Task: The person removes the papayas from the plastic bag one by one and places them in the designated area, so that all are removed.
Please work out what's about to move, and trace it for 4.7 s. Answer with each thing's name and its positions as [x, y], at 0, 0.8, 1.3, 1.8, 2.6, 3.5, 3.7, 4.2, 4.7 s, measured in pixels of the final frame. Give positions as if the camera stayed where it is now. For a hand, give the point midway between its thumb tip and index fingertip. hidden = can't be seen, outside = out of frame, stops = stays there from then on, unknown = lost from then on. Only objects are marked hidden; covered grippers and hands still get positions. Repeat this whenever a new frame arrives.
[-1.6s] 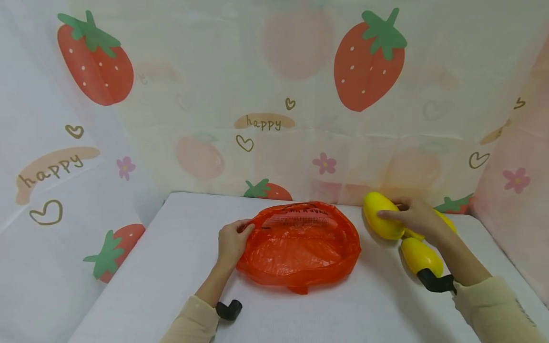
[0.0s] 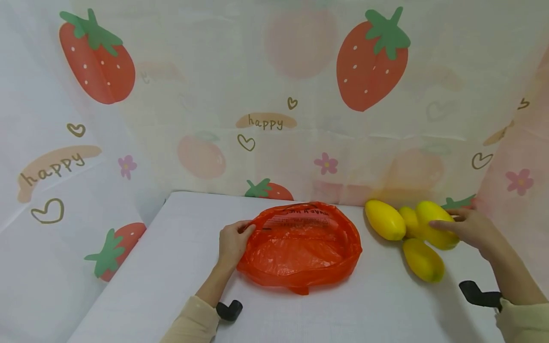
yellow papaya: [437, 226] [455, 243] [456, 250] [451, 256] stops
right hand: [424, 214] [440, 230] [441, 238] [436, 243] [437, 239] [391, 233] [386, 234] [381, 237] [381, 241]

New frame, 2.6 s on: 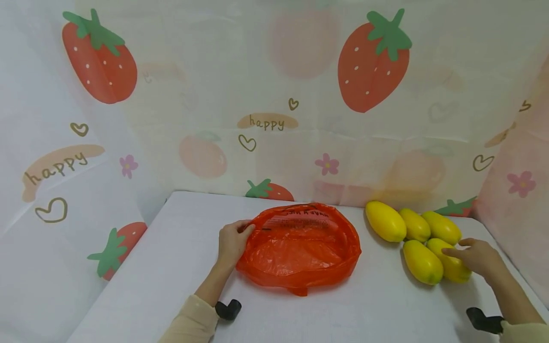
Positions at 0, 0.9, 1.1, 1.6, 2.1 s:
right hand: [437, 241] [390, 235] [385, 236] [380, 239] [381, 242]

